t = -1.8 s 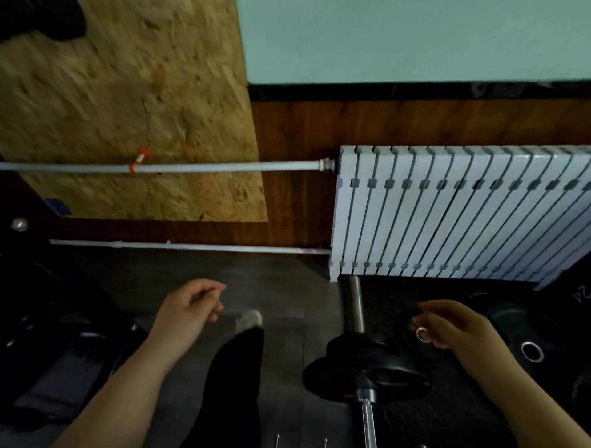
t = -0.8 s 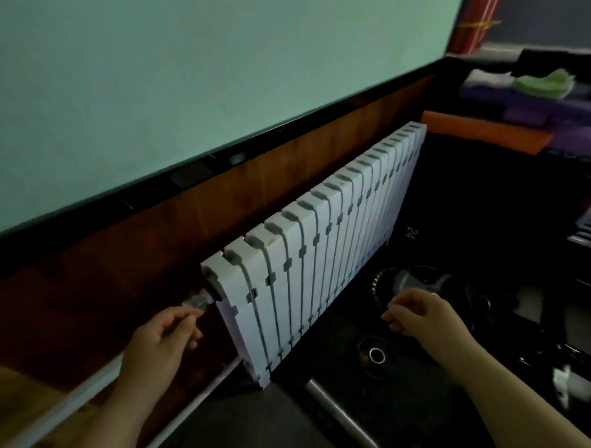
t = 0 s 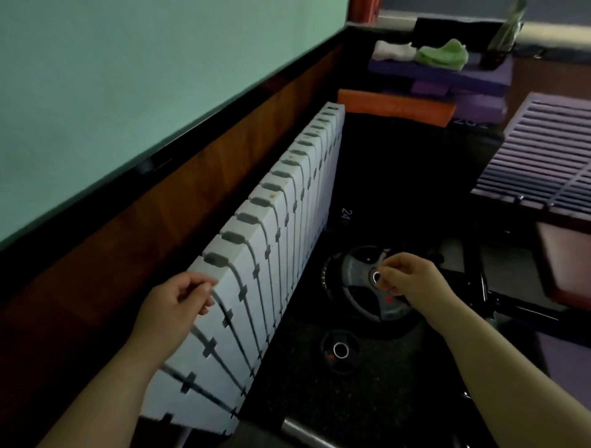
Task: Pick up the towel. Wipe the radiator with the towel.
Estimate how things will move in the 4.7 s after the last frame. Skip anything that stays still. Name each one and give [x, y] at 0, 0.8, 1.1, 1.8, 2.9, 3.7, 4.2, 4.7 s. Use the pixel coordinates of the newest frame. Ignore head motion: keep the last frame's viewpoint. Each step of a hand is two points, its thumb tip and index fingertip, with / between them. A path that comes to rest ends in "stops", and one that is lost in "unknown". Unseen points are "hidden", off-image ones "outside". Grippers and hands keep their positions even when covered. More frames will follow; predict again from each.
green towel: [443, 55] [443, 55] [443, 55] [443, 55] [440, 55] [433, 53] [427, 76] [371, 101]
left hand: [210, 279]/[222, 282] [302, 184]/[311, 188] [348, 161]/[359, 162] [400, 97]/[411, 101] [392, 65]/[393, 52] [426, 40]/[428, 23] [432, 45]/[421, 51] [355, 103]/[354, 98]
right hand: [377, 267]/[377, 271] [429, 228]/[423, 224] [450, 192]/[447, 186] [478, 126]/[477, 121] [418, 62]/[427, 49] [446, 22]/[444, 19] [438, 65]/[435, 56] [385, 87]/[376, 81]

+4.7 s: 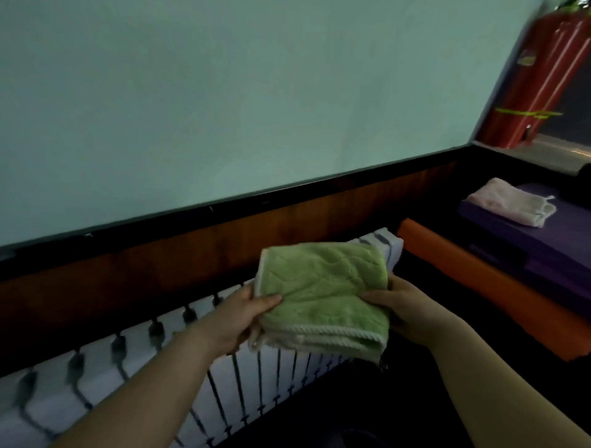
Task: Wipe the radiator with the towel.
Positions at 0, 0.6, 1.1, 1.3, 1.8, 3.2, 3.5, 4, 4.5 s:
green towel: [321, 297] [196, 333] [172, 398] [202, 376] [192, 323] [379, 236] [393, 248] [373, 251] [365, 256]
left hand: [284, 291]/[293, 281] [168, 315]/[165, 298] [155, 369]/[169, 360] [126, 367]/[139, 363] [99, 355]/[96, 361] [271, 307]/[251, 266] [273, 307]/[253, 266] stops
right hand: [352, 288]/[345, 270] [271, 343]/[249, 289] [162, 412]/[168, 362] [192, 364]/[195, 332] [163, 349]/[159, 334] [374, 234]/[375, 219] [386, 244]/[381, 232] [367, 248]/[361, 233] [359, 251]/[354, 239]

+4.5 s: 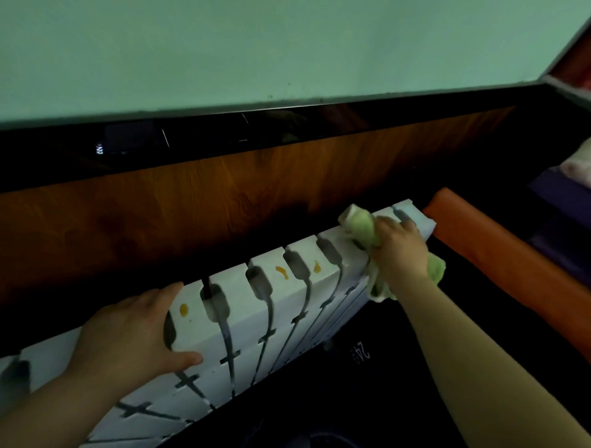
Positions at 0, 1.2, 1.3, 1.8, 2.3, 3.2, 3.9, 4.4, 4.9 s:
green towel: [383, 248] [322, 287] [344, 266] [281, 285] [237, 306] [119, 360] [1, 427] outside outside
left hand: [216, 346]/[190, 259] [215, 344]/[190, 259] [214, 344]/[190, 260] [209, 346]/[184, 263] [26, 444]/[7, 319] outside outside outside outside
right hand: [378, 241]/[370, 219] [329, 321]/[307, 281] [335, 265]/[320, 233] [285, 266]/[283, 231] [229, 345]/[221, 299] [106, 417]/[101, 348] [49, 344]/[80, 270] outside outside

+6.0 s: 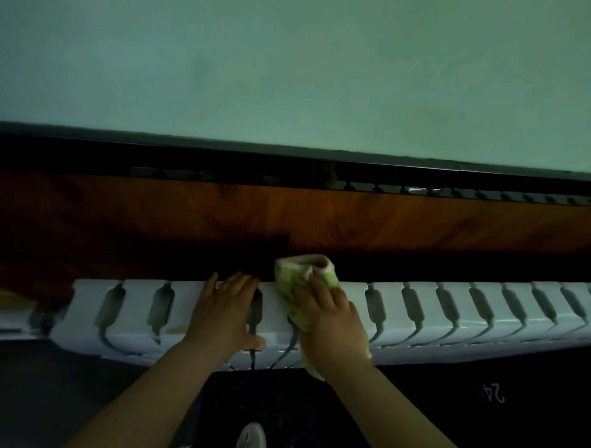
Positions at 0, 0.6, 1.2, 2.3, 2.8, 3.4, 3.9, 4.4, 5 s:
green towel: [309, 297] [273, 316] [213, 337] [114, 305] [99, 323] [142, 322] [149, 305] [135, 309] [32, 354]
left hand: [273, 331]/[261, 262] [196, 350]/[155, 277] [108, 360]/[67, 304] [74, 376]/[45, 315] [60, 370]/[31, 310] [48, 382]/[53, 318] [22, 338]/[41, 284] [34, 324]/[60, 282] [28, 322]/[55, 288]
right hand: [299, 356]/[294, 304] [271, 385]/[263, 330] [208, 359]/[188, 325] [103, 362]/[85, 315] [119, 373]/[86, 340] [157, 361]/[127, 329] [150, 391]/[132, 314] [135, 321]/[139, 280] [20, 374]/[38, 326]

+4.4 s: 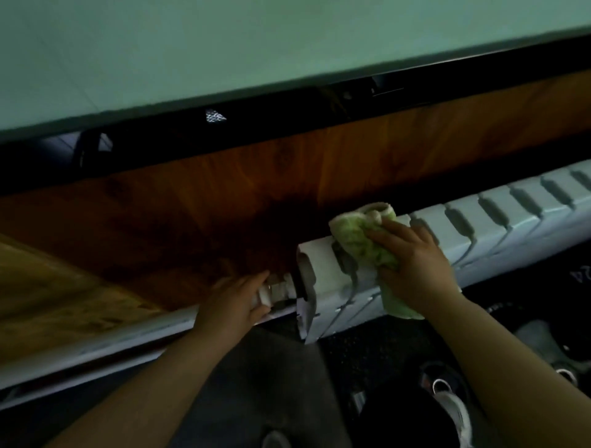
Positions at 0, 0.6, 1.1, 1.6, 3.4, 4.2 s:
green towel: [374, 249] [346, 297] [347, 318] [309, 391] [302, 309] [300, 321]
left hand: [273, 296]/[270, 256] [269, 295]/[271, 262] [266, 298]/[267, 259] [306, 394]/[321, 354] [295, 304]/[299, 293] [305, 323]/[300, 309]
right hand: [376, 260]/[365, 223] [344, 316]/[334, 275] [352, 337]/[341, 295] [307, 385]/[306, 363] [303, 333]/[318, 319] [307, 341]/[322, 319]

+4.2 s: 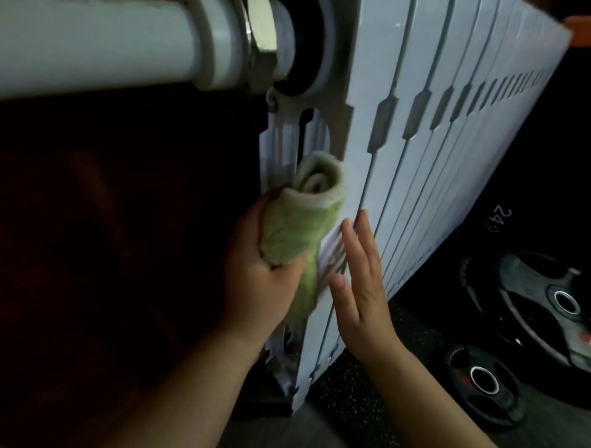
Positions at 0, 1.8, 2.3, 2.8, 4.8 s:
green towel: [300, 231] [283, 382] [290, 342] [299, 327] [277, 414]
left hand: [310, 236]/[295, 196] [265, 347]/[262, 356] [280, 299]/[278, 305] [280, 309]/[275, 287] [268, 397]/[273, 400]
right hand: [330, 265]/[340, 214] [319, 328]/[322, 275] [318, 338]/[322, 277] [314, 338]/[320, 275] [318, 365]/[315, 307]

